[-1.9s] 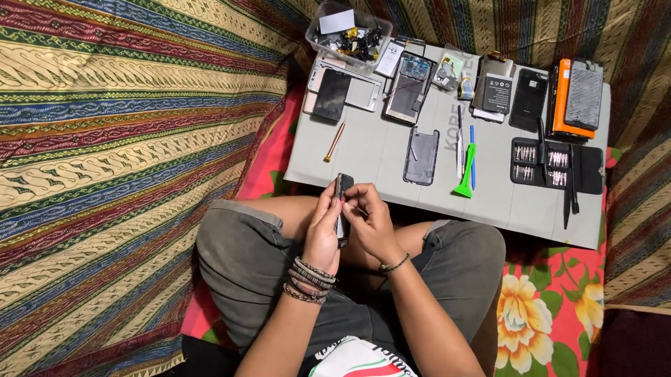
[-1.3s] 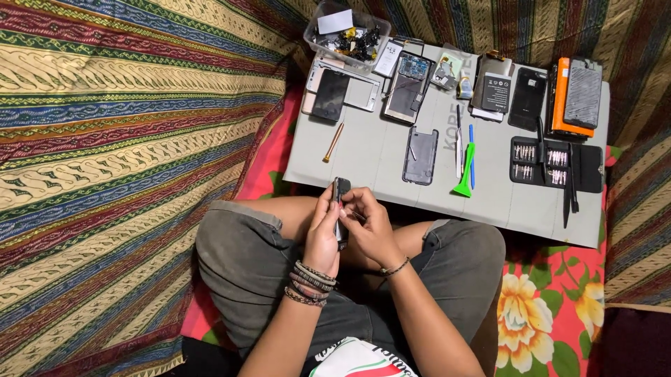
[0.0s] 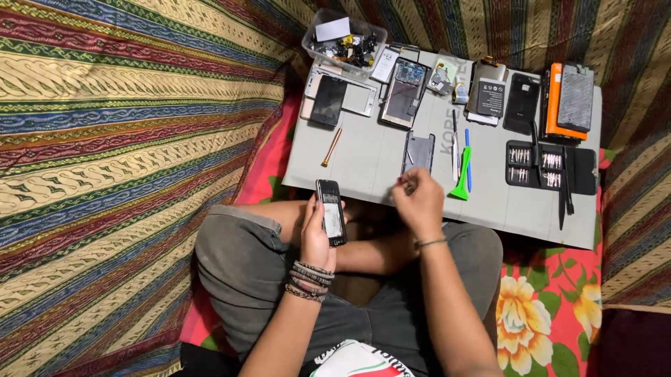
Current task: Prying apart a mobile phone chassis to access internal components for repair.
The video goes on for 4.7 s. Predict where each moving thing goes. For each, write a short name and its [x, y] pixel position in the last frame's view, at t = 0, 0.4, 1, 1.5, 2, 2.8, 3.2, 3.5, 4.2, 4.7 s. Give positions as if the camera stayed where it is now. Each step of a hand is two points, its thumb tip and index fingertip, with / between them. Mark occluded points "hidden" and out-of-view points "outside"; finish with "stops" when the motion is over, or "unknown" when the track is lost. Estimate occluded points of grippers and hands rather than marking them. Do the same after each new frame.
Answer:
opened smartphone body: [331, 213] [339, 203] [350, 206] [347, 225] [346, 224] [349, 229] stops
black plastic phone midframe: [331, 213] [340, 203] [352, 204] [348, 224] [347, 224] [350, 229] stops
flat metal pry tool: [408, 185] [402, 191] [391, 201] [381, 211] [386, 213] [382, 214] [393, 209] stops
left hand: [318, 201]/[317, 188] [325, 191]/[330, 181] [328, 188]/[347, 178] [336, 210]/[350, 189] [335, 209]/[349, 186] [337, 214]/[352, 198] [342, 215]/[355, 201] [344, 216]/[356, 203] [338, 215]/[350, 196] [339, 214]/[352, 204]
right hand: [398, 187]/[404, 182] [422, 161]/[427, 155] [382, 182]/[376, 170] [356, 222]/[364, 184] [361, 211]/[369, 188] [363, 218]/[373, 199] [364, 213]/[373, 203] [364, 212]/[373, 206] [366, 206]/[370, 204] [364, 209]/[367, 209]

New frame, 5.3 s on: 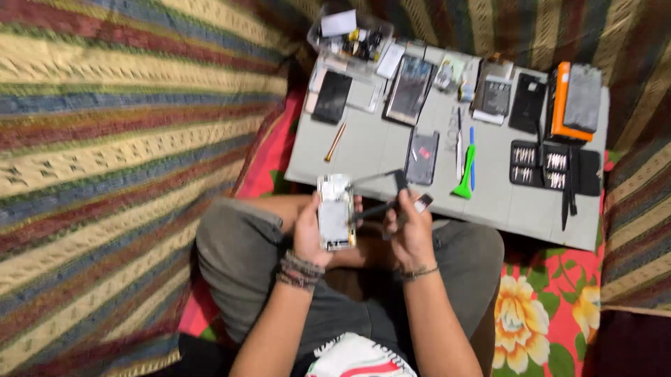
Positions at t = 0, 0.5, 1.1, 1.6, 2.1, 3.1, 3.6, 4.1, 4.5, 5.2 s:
opened smartphone body: [337, 213] [336, 201] [336, 201] [335, 203] [334, 195] [339, 185] [344, 194] [353, 201] [359, 209] [352, 205]
black plastic phone midframe: [380, 198] [391, 185] [389, 184] [370, 160] [361, 150] stops
flat metal pry tool: [413, 210] [410, 224] [408, 226] [392, 211] [389, 202] [391, 228] [396, 229] [398, 226] stops
left hand: [319, 193]/[341, 185] [313, 183]/[340, 173] [309, 183]/[341, 173] [310, 186]/[341, 175] [309, 178]/[338, 167] [306, 171]/[341, 153] [313, 179]/[347, 158] [323, 187]/[359, 170] [332, 194]/[362, 173] [321, 190]/[359, 175]
right hand: [405, 190]/[404, 197] [416, 197]/[415, 204] [410, 202]/[411, 209] [388, 187]/[383, 188] [376, 186]/[372, 179] [361, 228]/[365, 223] [372, 224]/[371, 221] [370, 220]/[370, 230] [377, 218]/[378, 229] [371, 216]/[371, 230]

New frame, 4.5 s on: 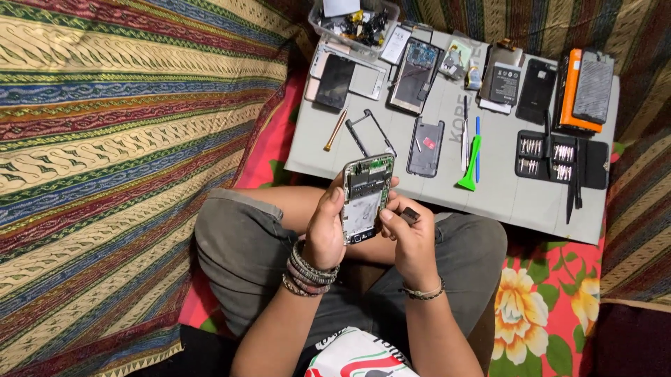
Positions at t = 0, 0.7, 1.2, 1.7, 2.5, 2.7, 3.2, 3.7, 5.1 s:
opened smartphone body: [366, 199] [358, 195] [355, 188] [350, 186] [343, 188] [338, 187] [336, 187] [337, 187] [342, 185]
flat metal pry tool: [406, 217] [401, 215] [408, 218] [397, 231] [395, 232] [394, 232] [389, 234] [389, 232] [392, 226]
left hand: [339, 184]/[370, 162] [326, 178]/[366, 165] [322, 172]/[359, 158] [318, 169]/[353, 155] [307, 174]/[347, 155] [298, 179]/[335, 152] [297, 182]/[333, 150] [301, 182]/[334, 151] [309, 176]/[341, 153]
right hand: [383, 209]/[383, 221] [378, 207]/[376, 221] [393, 212]/[381, 202] [362, 236]/[371, 202] [361, 232]/[367, 203] [361, 231]/[365, 212] [367, 233]/[361, 233] [365, 228]/[365, 229] [364, 227]/[377, 205]

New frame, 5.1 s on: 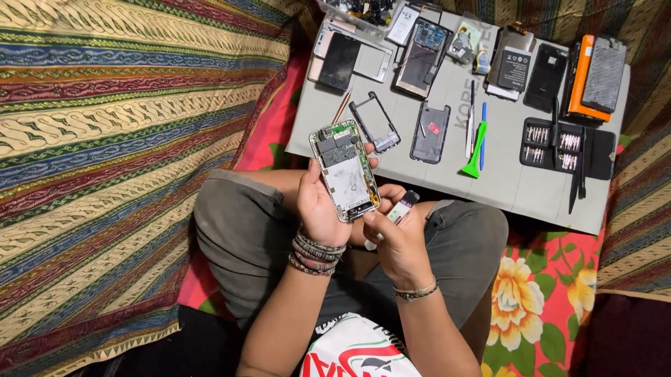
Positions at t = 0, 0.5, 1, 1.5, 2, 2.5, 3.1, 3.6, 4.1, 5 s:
opened smartphone body: [345, 171] [345, 173] [352, 179] [351, 183] [358, 192] [359, 194] [362, 195] [363, 190] [378, 180] [366, 188]
flat metal pry tool: [395, 215] [397, 217] [402, 221] [402, 225] [401, 198] [408, 191] [402, 179] [400, 179] [430, 190] [426, 182]
left hand: [312, 161]/[345, 137] [312, 161]/[348, 140] [317, 165]/[355, 147] [318, 167]/[359, 148] [332, 179]/[356, 159] [336, 175]/[363, 157] [342, 174]/[372, 162] [343, 174]/[370, 158] [364, 195]/[368, 159] [357, 195]/[362, 169]
right hand: [366, 215]/[380, 192] [363, 220]/[377, 196] [372, 218]/[380, 196] [367, 222]/[383, 200] [369, 185]/[373, 161] [384, 182]/[394, 151] [377, 181]/[389, 145] [371, 180]/[388, 146] [391, 171]/[425, 137] [408, 166]/[405, 152]

